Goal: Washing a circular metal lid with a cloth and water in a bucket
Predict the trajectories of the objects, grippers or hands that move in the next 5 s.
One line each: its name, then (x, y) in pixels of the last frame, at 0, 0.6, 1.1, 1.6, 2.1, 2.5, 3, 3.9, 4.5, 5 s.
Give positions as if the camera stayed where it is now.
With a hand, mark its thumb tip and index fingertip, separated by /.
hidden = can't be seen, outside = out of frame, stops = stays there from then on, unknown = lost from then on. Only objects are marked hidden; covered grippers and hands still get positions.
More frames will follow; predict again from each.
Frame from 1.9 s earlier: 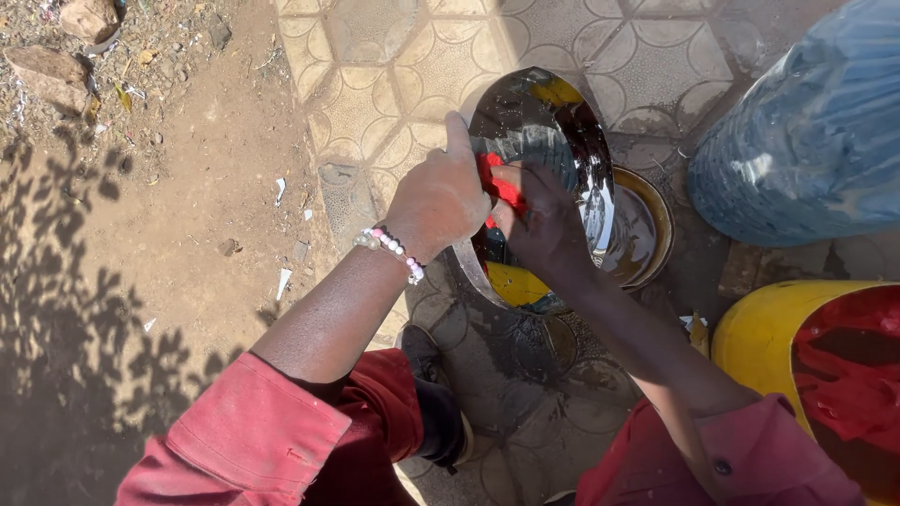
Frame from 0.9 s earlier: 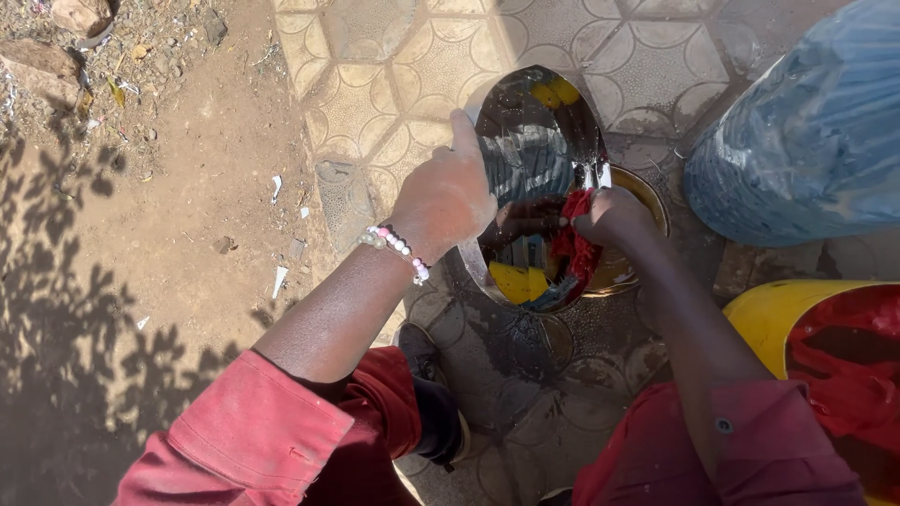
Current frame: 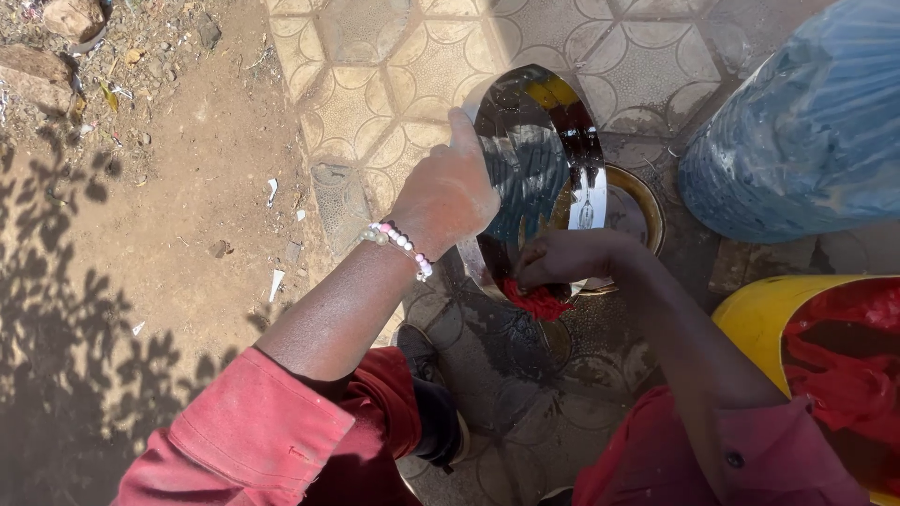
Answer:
round shiny metal lid: (533, 187) (508, 191) (502, 165) (494, 173) (516, 192) (532, 246) (475, 241) (564, 263) stops
small red cloth: (537, 298) (592, 196) (583, 223) (585, 213) (588, 202) (589, 193) (579, 187) (562, 176) (577, 166) (517, 167)
left hand: (479, 177)/(455, 118) (466, 148)/(469, 97) (453, 138)/(455, 39) (403, 164)/(417, 71) (453, 186)/(441, 122) (453, 217)/(447, 194) (378, 245)/(373, 201) (457, 263)/(454, 222) (462, 258)/(456, 219) (458, 257)/(459, 214)
right hand: (516, 268)/(524, 285) (589, 147)/(570, 163) (557, 179)/(568, 198) (594, 154)/(588, 182) (602, 150)/(603, 155) (587, 197)/(603, 166) (601, 236)/(610, 231) (566, 194)/(576, 174) (588, 185)/(593, 165) (507, 175)/(525, 172)

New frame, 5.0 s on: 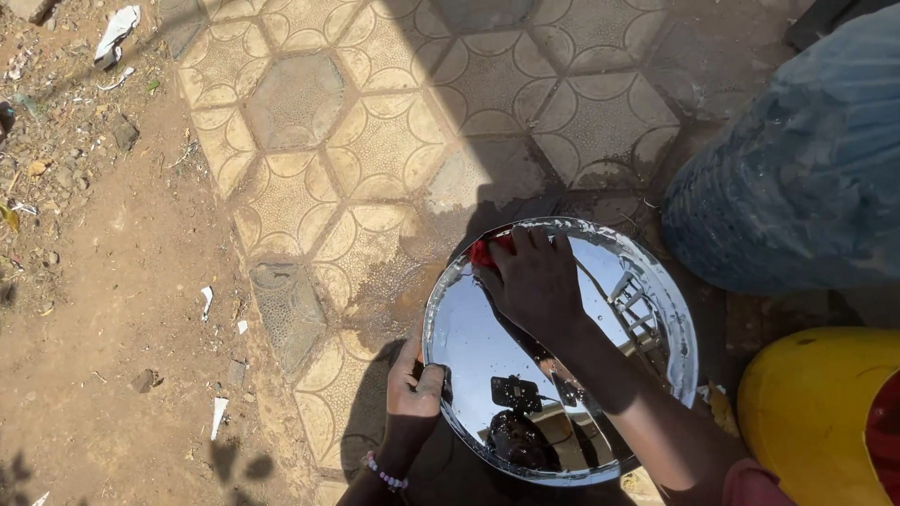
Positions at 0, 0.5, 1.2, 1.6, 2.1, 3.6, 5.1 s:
round shiny metal lid: (560, 351) (561, 348) (565, 351) (587, 336) (588, 334) (594, 318) (618, 327)
small red cloth: (488, 252) (472, 260) (632, 269) (586, 371) (605, 401) (504, 230) (525, 240)
left hand: (436, 368)/(430, 313) (439, 366)/(429, 315) (437, 374)/(420, 313) (477, 358)/(426, 302) (604, 390)/(601, 390) (474, 240)/(479, 214) (458, 323)/(475, 365)
right hand: (478, 264)/(498, 256) (476, 275)/(482, 257) (641, 288)/(664, 297) (591, 392)/(607, 378) (681, 345)/(734, 305) (701, 351)/(728, 296) (504, 287)/(514, 268)

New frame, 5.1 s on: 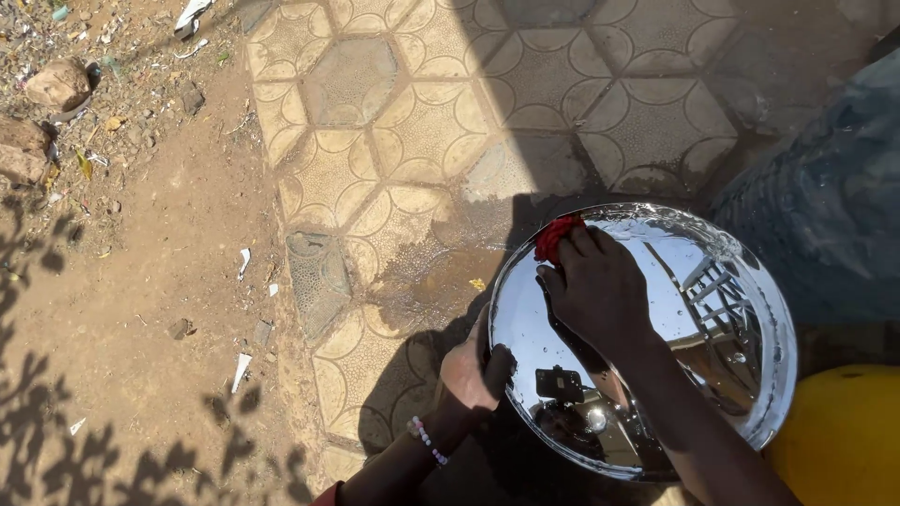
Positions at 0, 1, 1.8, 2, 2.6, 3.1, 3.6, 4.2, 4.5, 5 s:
small red cloth: (557, 236) (672, 296) (567, 236) (633, 223) (637, 218) (629, 222) (537, 250) (719, 326) (562, 346) (609, 303)
left hand: (478, 313)/(490, 358) (511, 350)/(486, 308) (508, 362)/(492, 292) (515, 359)/(492, 294) (502, 357)/(486, 311) (495, 372)/(491, 292) (499, 356)/(481, 307) (504, 376)/(485, 298) (481, 330)/(463, 315) (501, 376)/(480, 300)
right hand: (529, 281)/(542, 263) (666, 344)/(681, 318) (555, 275)/(541, 247) (616, 259)/(611, 228) (605, 260)/(606, 233) (610, 257)/(608, 233) (540, 289)/(524, 266) (701, 363)/(709, 322) (565, 384)/(555, 352) (588, 347)/(581, 312)

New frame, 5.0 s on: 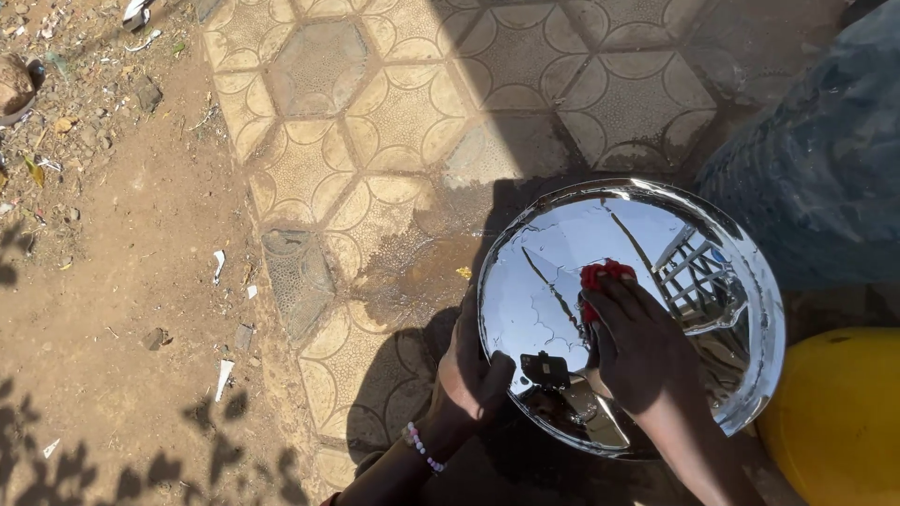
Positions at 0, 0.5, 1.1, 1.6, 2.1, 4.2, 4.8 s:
round shiny metal lid: (630, 318) (630, 318) (494, 305) (495, 298) (525, 305) (544, 334) (453, 300)
small red cloth: (603, 282) (589, 355) (582, 402) (605, 373) (606, 364) (721, 349) hidden
left hand: (497, 363)/(471, 287) (502, 344)/(503, 351) (400, 351)/(386, 336) (425, 381)/(404, 382) (462, 425)/(443, 390) (417, 353)/(416, 347) (355, 356)/(350, 347)
right hand: (584, 328)/(575, 293) (601, 373)/(585, 343) (598, 415)/(562, 381) (614, 382)/(601, 345) (612, 361)/(607, 331) (693, 359)/(711, 285) (589, 322)/(597, 310)

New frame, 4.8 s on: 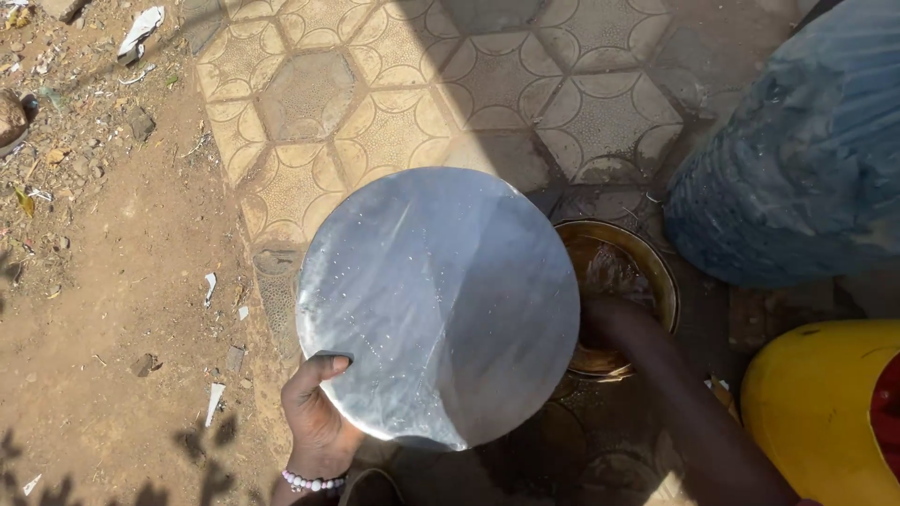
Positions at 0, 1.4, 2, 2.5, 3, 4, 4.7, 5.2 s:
round shiny metal lid: (437, 309) (476, 287) (469, 289) (471, 285) (471, 284) (482, 294) (451, 302) (442, 308)
small red cloth: hidden (528, 311) (580, 274) (584, 288) (379, 352) (422, 176) (603, 284) (626, 274)
left hand: (343, 366)/(338, 358) (403, 352)/(385, 311) (395, 355)/(376, 314) (397, 359)/(369, 299) (323, 327)/(356, 330) (419, 364)/(398, 310) (389, 365)/(374, 305) (377, 381)/(358, 315)
right hand: (572, 329)/(581, 317) (523, 374)/(526, 308) (552, 313)/(572, 264) (547, 346)/(576, 287) (399, 479)/(377, 386) (414, 237)/(416, 195) (601, 305)/(600, 277) (600, 279)/(624, 256)

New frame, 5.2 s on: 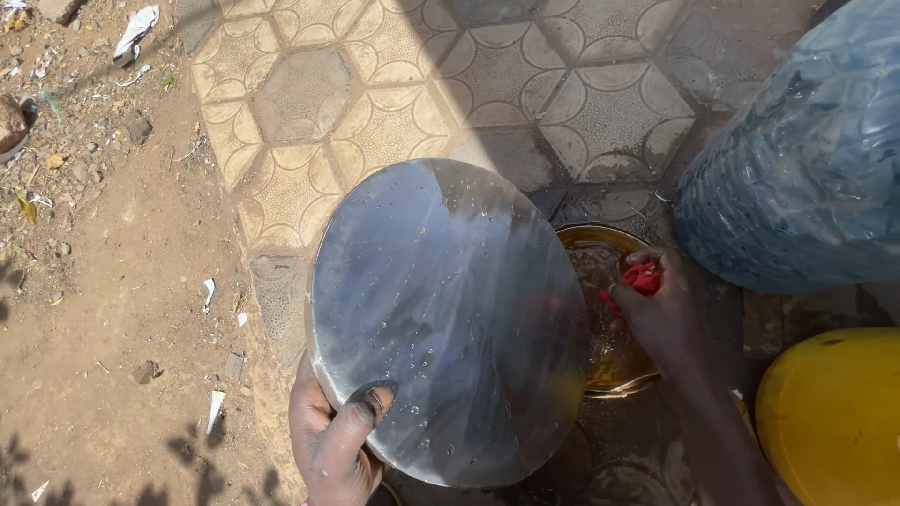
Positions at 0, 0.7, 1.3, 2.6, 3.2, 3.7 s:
small red cloth: (640, 278) (509, 326) (495, 358) (550, 304) (507, 319) (576, 281)
right hand: (613, 284)/(638, 259) (523, 348)/(519, 289) (498, 378)/(500, 297) (542, 344)/(544, 283) (513, 364)/(505, 294) (576, 301)/(571, 276)

